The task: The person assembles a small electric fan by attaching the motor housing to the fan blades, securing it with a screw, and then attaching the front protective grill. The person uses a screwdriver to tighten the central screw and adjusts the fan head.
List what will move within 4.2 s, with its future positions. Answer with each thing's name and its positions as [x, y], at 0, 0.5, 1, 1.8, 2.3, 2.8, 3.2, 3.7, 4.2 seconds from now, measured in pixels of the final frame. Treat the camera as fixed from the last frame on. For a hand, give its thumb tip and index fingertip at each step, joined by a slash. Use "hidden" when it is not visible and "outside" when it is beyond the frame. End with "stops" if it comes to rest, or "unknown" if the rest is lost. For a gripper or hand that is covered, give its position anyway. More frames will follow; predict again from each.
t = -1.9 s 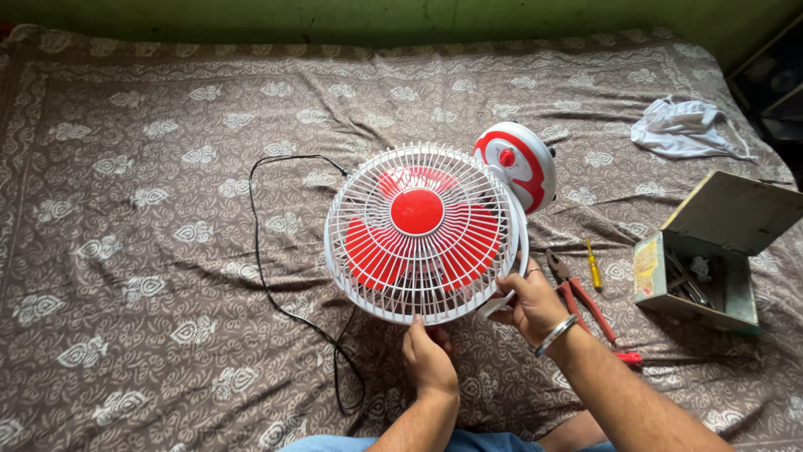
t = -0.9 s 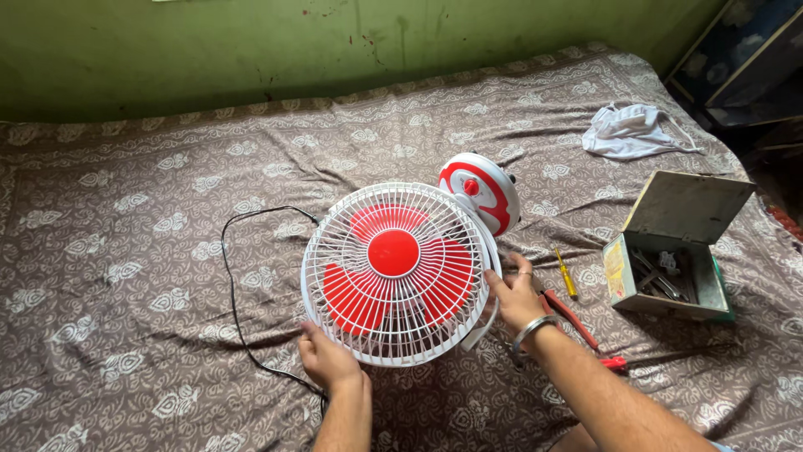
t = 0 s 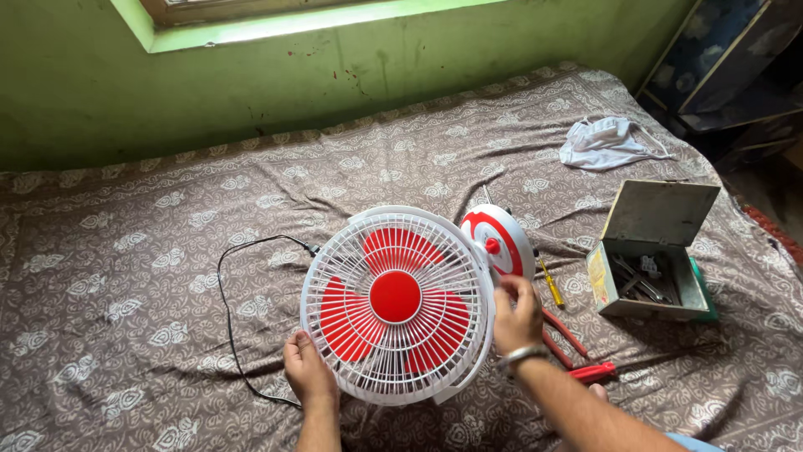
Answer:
red and white electric table fan: [399, 301] [408, 309] [411, 312] [409, 317] [408, 319] [409, 316] [411, 316] [406, 316] [400, 321]
left hand: [298, 333]/[310, 332] [302, 329]/[312, 325] [305, 325]/[316, 329] [307, 322]/[321, 310] [301, 335]/[313, 316] [312, 328]/[319, 323] [277, 342]/[315, 329] [305, 345]/[332, 318] [285, 343]/[321, 308]
right hand: [497, 289]/[503, 281] [489, 276]/[485, 271] [491, 275]/[487, 279] [408, 229]/[408, 226] [385, 223]/[394, 216] [316, 314]/[318, 307] [316, 307]/[318, 301] [312, 307]/[318, 301] [372, 406]/[313, 323]

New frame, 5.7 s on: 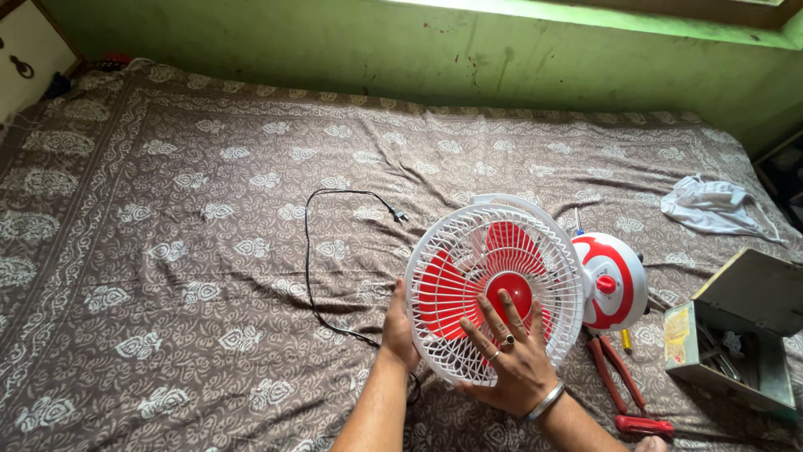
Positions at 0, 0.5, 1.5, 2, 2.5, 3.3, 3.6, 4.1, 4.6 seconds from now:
red and white electric table fan: [503, 294] [503, 287] [490, 284] [493, 283] [492, 281] [492, 281] [502, 276] [496, 268] [499, 266]
left hand: [396, 279]/[433, 272] [399, 279]/[437, 267] [391, 276]/[414, 269] [394, 277]/[420, 267] [395, 294]/[406, 269] [404, 288]/[405, 268] [408, 289]/[409, 278] [439, 349]/[436, 343] [474, 349]/[464, 352]
right hand: [458, 390]/[461, 318] [440, 333]/[440, 304] [404, 277]/[393, 265] [415, 285]/[410, 278] [414, 278]/[411, 274] [425, 273]/[411, 232] [590, 318]/[608, 310] [565, 319]/[553, 326] [567, 317]/[554, 325]

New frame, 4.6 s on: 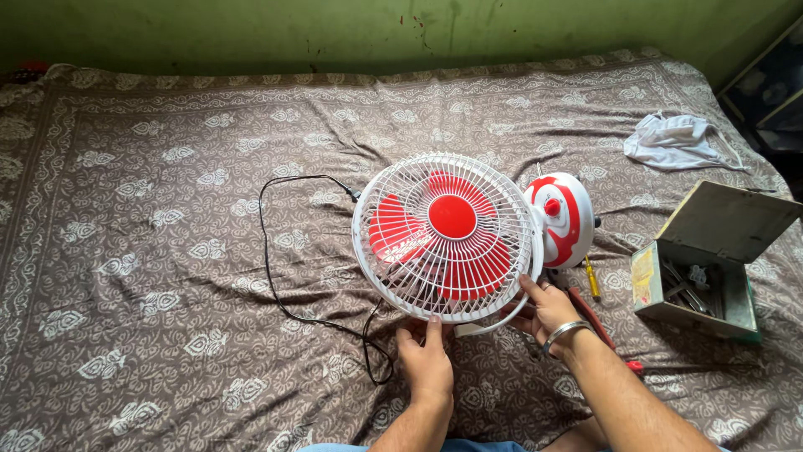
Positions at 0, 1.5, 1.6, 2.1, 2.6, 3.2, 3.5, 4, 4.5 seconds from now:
red and white electric table fan: [453, 235] [453, 235] [453, 234] [443, 235] [430, 236] [426, 205] [458, 172] [449, 187] [457, 186]
left hand: [433, 318]/[427, 323] [411, 307]/[411, 313] [409, 307]/[409, 312] [397, 289]/[384, 289] [344, 260]/[355, 270] [311, 230]/[340, 228] [312, 167]/[335, 176] [315, 176]/[337, 165] [353, 150]/[359, 159]
right hand: [523, 276]/[514, 285] [523, 278]/[514, 288] [524, 280]/[514, 288] [466, 321]/[452, 335] [553, 247]/[547, 244] [510, 237]/[507, 223] [516, 220]/[525, 210] [528, 208]/[521, 205] [544, 174]/[553, 152]

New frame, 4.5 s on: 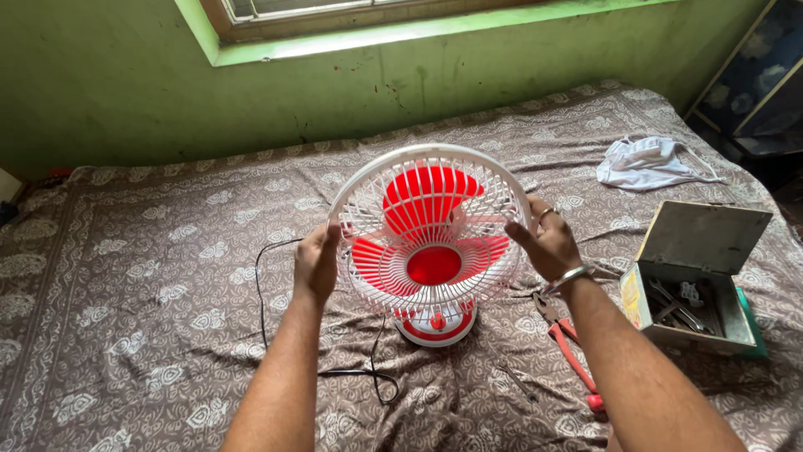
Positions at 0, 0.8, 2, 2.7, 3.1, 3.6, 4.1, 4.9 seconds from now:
red and white electric table fan: [433, 246] [430, 233] [427, 225] stops
small yellow screwdriver: [585, 314] [585, 314] [585, 314] [585, 314] [585, 314] [585, 314] [583, 312] [574, 212]
left hand: [333, 226]/[344, 230] [319, 204]/[327, 243] [265, 237]/[274, 219] [439, 412]/[411, 379] [437, 407]/[410, 378] [434, 402]/[409, 375] [432, 397]/[406, 374] [441, 338]/[408, 290]
right hand: [508, 227]/[519, 204] [510, 189]/[505, 177] [556, 211]/[545, 224] [543, 372]/[536, 369] [544, 358]/[542, 353] [589, 383]/[604, 373] [563, 331]/[580, 331] [597, 229]/[599, 219]

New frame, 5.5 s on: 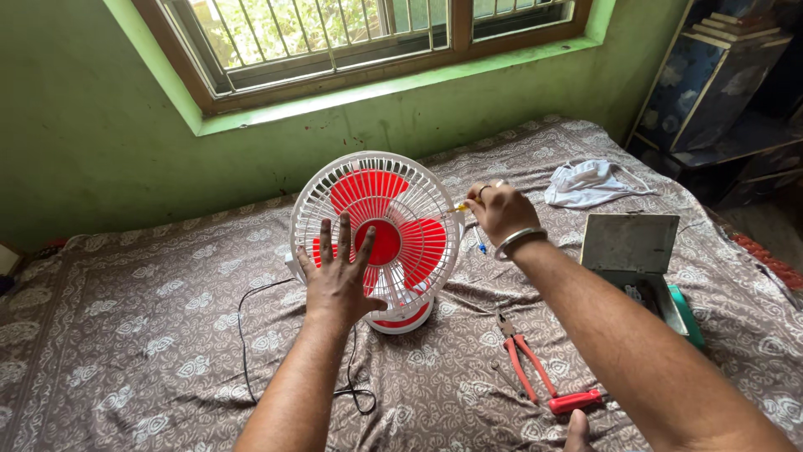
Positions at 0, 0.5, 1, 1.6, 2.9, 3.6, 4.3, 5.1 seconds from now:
red and white electric table fan: [376, 241] [377, 241] [378, 241] [378, 241] [379, 242] [375, 241] [396, 244] [402, 238]
small yellow screwdriver: [463, 206] [467, 200] [454, 179] [447, 169] [350, 148] [290, 231] [370, 277] [451, 324]
left hand: [387, 313]/[373, 232] [388, 314]/[374, 232] [388, 314]/[374, 231] [389, 314]/[375, 232] [384, 316]/[374, 234] [377, 308]/[292, 283] [345, 317]/[340, 303] [353, 316]/[354, 309]
right hand: [466, 201]/[471, 198] [473, 196]/[479, 192] [457, 181]/[464, 172] [440, 155]/[448, 154] [346, 149]/[341, 139] [289, 229]/[280, 220] [297, 260]/[297, 254] [453, 314]/[455, 314]

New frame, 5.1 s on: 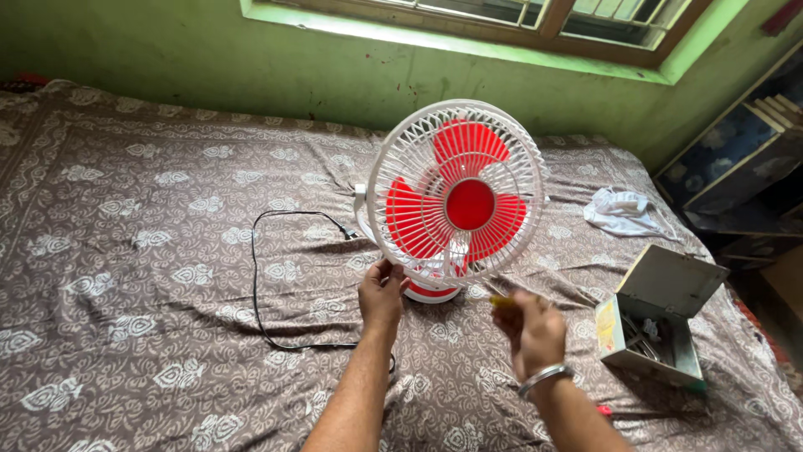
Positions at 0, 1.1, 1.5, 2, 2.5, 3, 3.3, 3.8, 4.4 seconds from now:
small yellow screwdriver: [501, 301] [465, 305] [475, 299] [460, 304] [465, 304] [470, 301] [465, 303] [462, 306] [529, 302]
left hand: [398, 265]/[397, 258] [418, 280]/[413, 270] stops
right hand: [519, 293]/[517, 293] [464, 318]/[478, 316] [470, 309]/[476, 307] [462, 315]/[472, 312] [472, 306]/[479, 305] [471, 309]/[481, 307] [461, 316]/[471, 313] [462, 314]/[473, 308] [526, 303]/[527, 297]

